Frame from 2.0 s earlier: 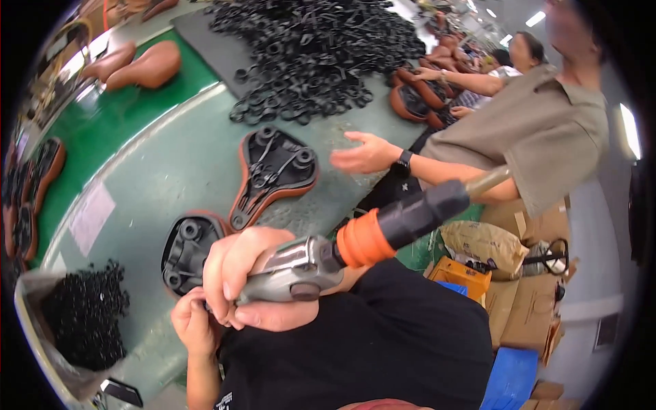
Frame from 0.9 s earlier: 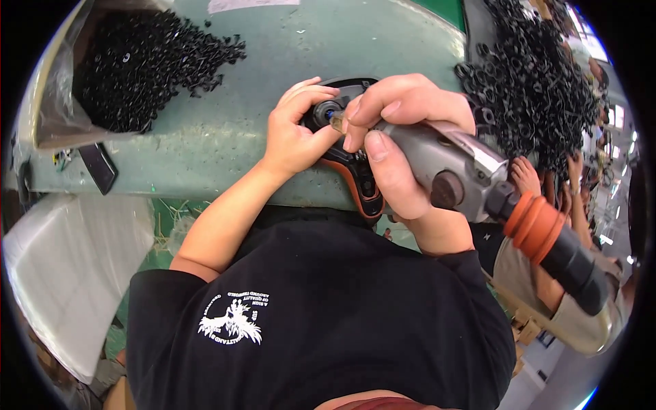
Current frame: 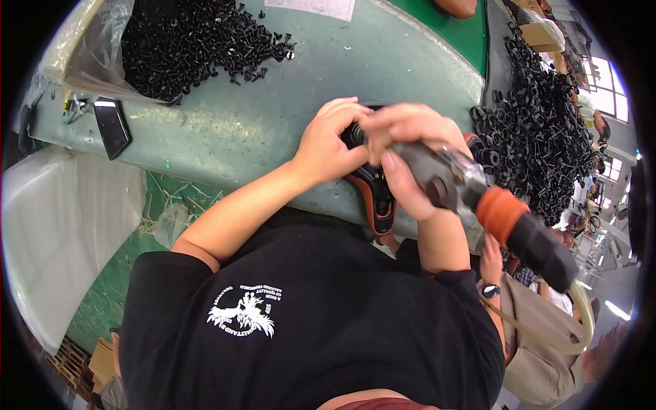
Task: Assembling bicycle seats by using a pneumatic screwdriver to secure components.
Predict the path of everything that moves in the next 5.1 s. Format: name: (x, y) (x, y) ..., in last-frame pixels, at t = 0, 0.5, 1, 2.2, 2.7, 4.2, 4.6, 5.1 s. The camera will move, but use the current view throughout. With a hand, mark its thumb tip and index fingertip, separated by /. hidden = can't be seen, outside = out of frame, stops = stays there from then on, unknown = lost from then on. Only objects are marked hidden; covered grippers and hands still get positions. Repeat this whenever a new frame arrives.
pneumatic screwdriver: (443, 179) (515, 255) (536, 298) (526, 313) (518, 225) (466, 216) (419, 156) (477, 237)
brown bicycle seat with black underside: (374, 169) (374, 155) (374, 155) (383, 172) (376, 171) outside stops
brown bicycle seat with black underside: (485, 156) (485, 156) (485, 156) (485, 156) (485, 156) (473, 172) (451, 166) (416, 165)
left hand: (374, 151)/(366, 119) (271, 69)/(260, 65) (396, 195)/(400, 189) (381, 142)/(410, 106) (375, 145)/(393, 128) (309, 29)/(303, 18) (278, 44)/(279, 36) (287, 65)/(293, 62)
right hand: (389, 154)/(401, 136) (474, 236)/(510, 225) (512, 304)/(540, 295) (507, 287)/(532, 284) (494, 189)/(518, 181) (448, 202)/(449, 198) (401, 171)/(403, 149) (448, 241)/(456, 224)

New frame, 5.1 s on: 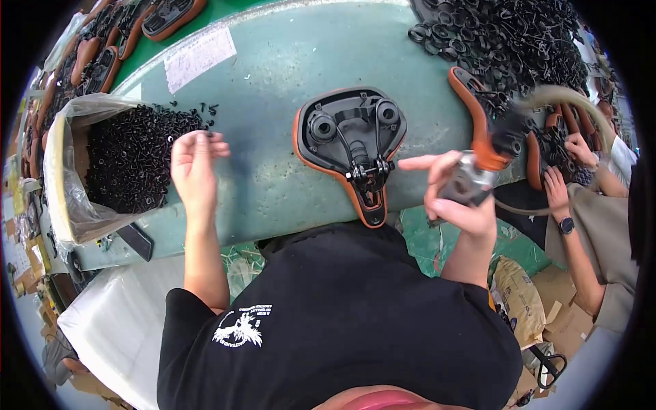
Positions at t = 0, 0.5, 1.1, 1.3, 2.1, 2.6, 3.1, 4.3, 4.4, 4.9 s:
pneumatic screwdriver: (469, 182) (503, 233) (541, 260) (541, 261) (493, 222) (382, 208) (347, 182) (324, 192) (334, 157) (442, 195)
brown bicycle seat with black underside: (351, 143) (351, 143) (371, 153) (367, 154) (351, 151) (354, 150) (359, 150) (357, 151) (354, 155) (346, 161)
left hand: (203, 137)/(208, 129) (329, 184)/(343, 176) (388, 130)/(378, 96) (392, 128)/(381, 104) (325, 141)/(315, 113) (321, 145)/(306, 117) (326, 144)/(318, 120) (330, 144)/(317, 119) (329, 144)/(316, 120) (230, 125)/(219, 118)
right hand: (433, 205)/(435, 180) (472, 245)/(495, 211) (526, 266)/(556, 242) (524, 259)/(553, 240) (465, 210)/(494, 182) (340, 184)/(364, 151) (336, 165)/(335, 116) (299, 166)/(306, 147) (294, 144)/(303, 127) (429, 200)/(446, 153)

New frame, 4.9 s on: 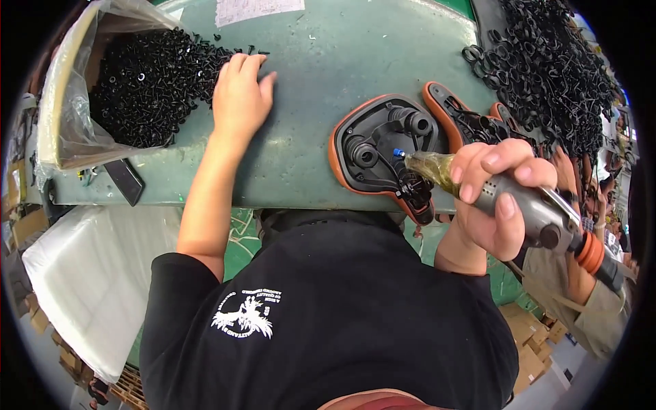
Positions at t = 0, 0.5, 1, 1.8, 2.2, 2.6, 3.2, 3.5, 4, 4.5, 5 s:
pneumatic screwdriver: (518, 208) (547, 234) (552, 253) (528, 183) (515, 172) (488, 143) (488, 162) (470, 148) (446, 180) (490, 187) (505, 238)
brown bicycle seat with black underside: (387, 152) (387, 152) (387, 152) (380, 162) (382, 169) (375, 165) outside stops
brown bicycle seat with black underside: (461, 118) (461, 118) (461, 118) (461, 118) (461, 118) (461, 118) (461, 118) (461, 118) (402, 136) (401, 127) (401, 127)
left hand: (277, 77)/(268, 66) (290, 55)/(294, 60) (416, 174)/(427, 173) (394, 138)/(405, 115) (397, 140)/(406, 118) (398, 134)/(413, 111) outside (269, 59)/(261, 44) (251, 70)/(246, 67) (350, 126)/(352, 116) (400, 170)/(410, 164)
right hand: (505, 209)/(531, 178) (538, 241)/(568, 219) (538, 273)/(565, 253) (485, 153)/(508, 131) (468, 145)/(487, 127) (445, 123)/(462, 101) (462, 153)/(469, 143) (445, 144)/(452, 134) (433, 199)/(432, 184) (466, 179)/(477, 163) (537, 246)/(562, 219)

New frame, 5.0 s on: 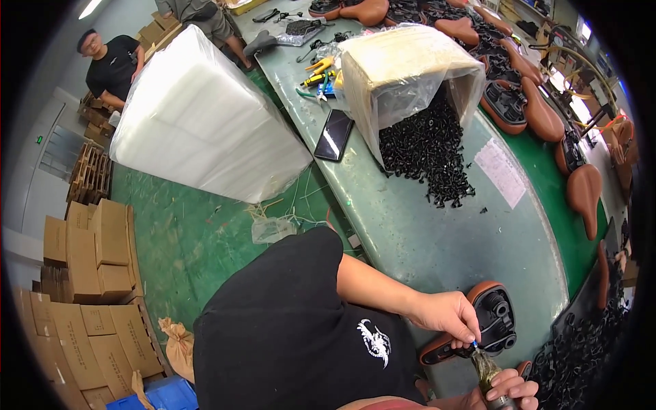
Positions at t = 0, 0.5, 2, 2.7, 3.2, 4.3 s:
pneumatic screwdriver: (499, 397) outside (523, 349) (529, 328) (507, 407) outside
brown bicycle seat with black underside: (480, 323) (480, 323) (470, 331) (468, 335) (454, 317) (454, 317)
left hand: (469, 338)/(474, 341) (466, 341)/(473, 344) (485, 312)/(500, 296) (486, 310)/(501, 294) (477, 212)/(475, 197) (476, 333)/(505, 329)
right hand: outside/(532, 399) outside (515, 320)/(533, 317) (517, 305)/(536, 297) (496, 381)/(517, 377) outside

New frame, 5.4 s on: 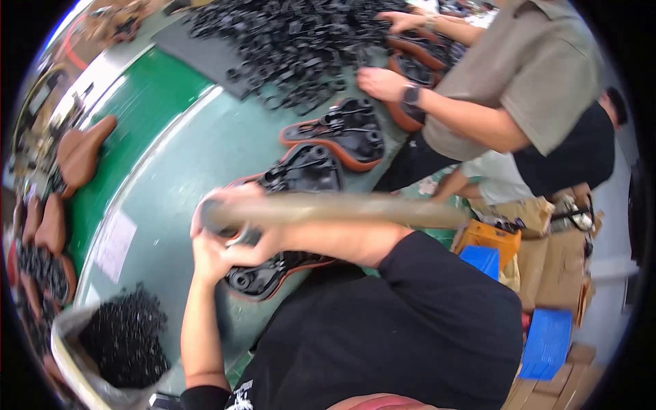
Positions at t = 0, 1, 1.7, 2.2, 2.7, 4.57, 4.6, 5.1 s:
pneumatic screwdriver: (234, 228) (256, 219) (322, 245) (290, 275) (235, 268) (324, 247) (329, 247) (352, 225)
brown bicycle seat with black underside: (269, 266) (109, 116) hidden hidden hidden hidden hidden hidden
brown bicycle seat with black underside: (300, 174) (267, 187) (225, 258) (225, 258) (235, 247) (239, 250) stops
left hand: (242, 240)/(229, 217) (162, 311)/(151, 308) (197, 296)/(196, 283) (235, 292)/(241, 282) (223, 251)/(190, 237) (212, 271)/(219, 250) (219, 272)/(228, 252) (256, 275)/(258, 259)
right hand: (221, 249)/(208, 234) (249, 246)/(244, 235) (315, 262)/(296, 231) (290, 291)/(271, 269) (225, 274)/(199, 257) (342, 274)/(325, 245) (343, 274)/(329, 246) (350, 258)/(343, 223)

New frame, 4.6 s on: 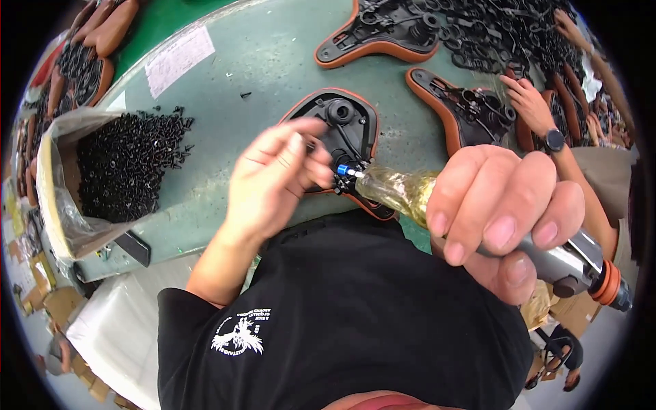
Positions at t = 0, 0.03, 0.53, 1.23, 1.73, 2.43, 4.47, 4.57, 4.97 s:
pneumatic screwdriver: (523, 241) (525, 245) (537, 235) (521, 207) (426, 120) (508, 187) (447, 193) (460, 247) (422, 286)
brown bicycle seat with black underside: (336, 138) (336, 138) (336, 138) (336, 138) (330, 162) (306, 149) hidden hidden hidden
brown bicycle seat with black underside: (466, 108) (466, 108) (466, 108) (466, 108) (466, 108) (466, 108) (398, 240) (415, 290) hidden
left hand: (290, 139)/(314, 122) (298, 146)/(325, 131) (342, 179)/(359, 163) (327, 132)/(333, 84) (339, 135)/(351, 108) (294, 125)/(298, 95) (199, 181)/(200, 157) (234, 193)/(236, 172) (287, 222)/(292, 217)
right hand: (505, 278)/(540, 246) (504, 279)/(539, 249) (504, 260)/(540, 229) (465, 194)/(503, 154) (357, 111)/(363, 81) (439, 166)/(461, 131) (405, 239)/(410, 216) (439, 278)/(444, 252) (367, 333)/(372, 323)

